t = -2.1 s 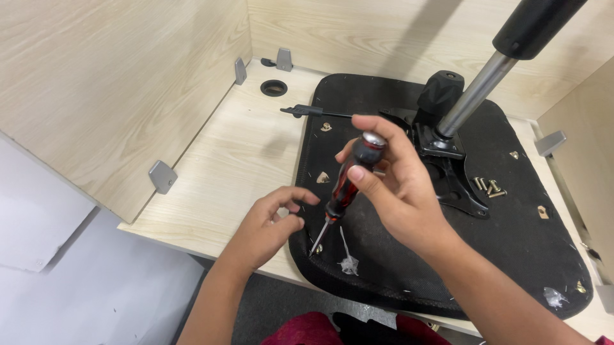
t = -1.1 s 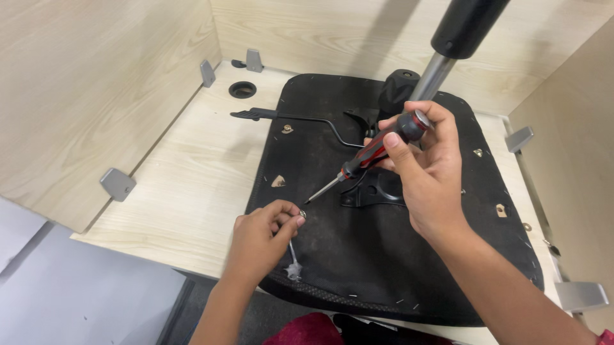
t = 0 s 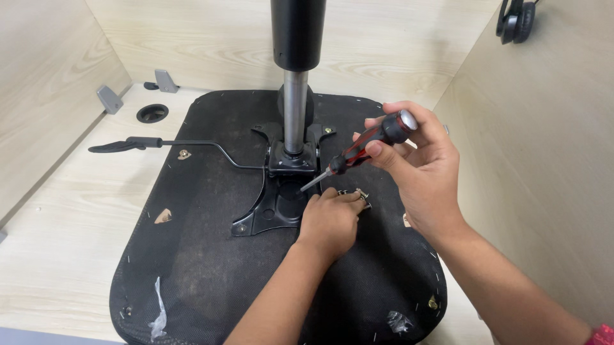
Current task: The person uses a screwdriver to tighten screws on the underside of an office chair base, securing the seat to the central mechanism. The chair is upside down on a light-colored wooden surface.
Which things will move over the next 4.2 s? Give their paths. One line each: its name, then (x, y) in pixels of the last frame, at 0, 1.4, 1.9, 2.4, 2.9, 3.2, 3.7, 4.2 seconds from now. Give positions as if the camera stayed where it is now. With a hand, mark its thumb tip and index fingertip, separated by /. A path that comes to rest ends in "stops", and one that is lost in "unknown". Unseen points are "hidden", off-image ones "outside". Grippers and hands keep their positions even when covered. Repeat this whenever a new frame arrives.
red and black screwdriver: (361, 150) (139, 144) (123, 123) (142, 101) (149, 120) stops
black office chair seat with gas cylinder: (286, 203) (280, 213) (248, 212) (244, 215) (249, 205) stops
left hand: (353, 215)/(361, 206) (161, 220)/(156, 221) (152, 230)/(147, 232) (155, 196)/(158, 168) (161, 201)/(174, 168) stops
right hand: (370, 146)/(385, 108) (145, 139)/(161, 106) (127, 101)/(150, 79) (147, 86)/(156, 64) (147, 104)/(158, 79) stops

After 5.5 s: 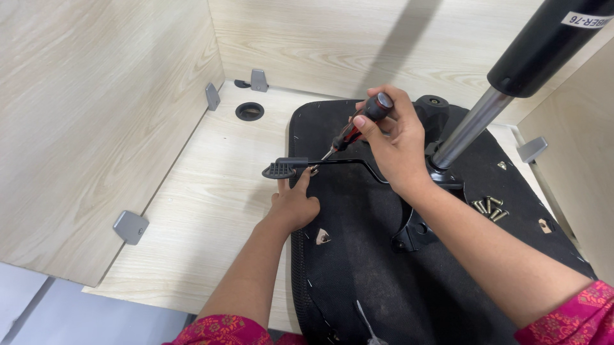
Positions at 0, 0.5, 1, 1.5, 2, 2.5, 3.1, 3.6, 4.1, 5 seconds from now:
red and black screwdriver: (351, 132) (350, 131) (347, 128) (346, 124) (339, 124) (332, 122) (334, 121) (337, 115) (331, 118) (331, 115)
right hand: (358, 119)/(368, 93) (358, 119)/(369, 93) (354, 118)/(369, 75) (345, 120)/(365, 82) (328, 128)/(341, 95) (316, 119)/(324, 93) (320, 118)/(331, 92) (327, 111)/(340, 84) (317, 114)/(326, 83) (317, 114)/(328, 84)

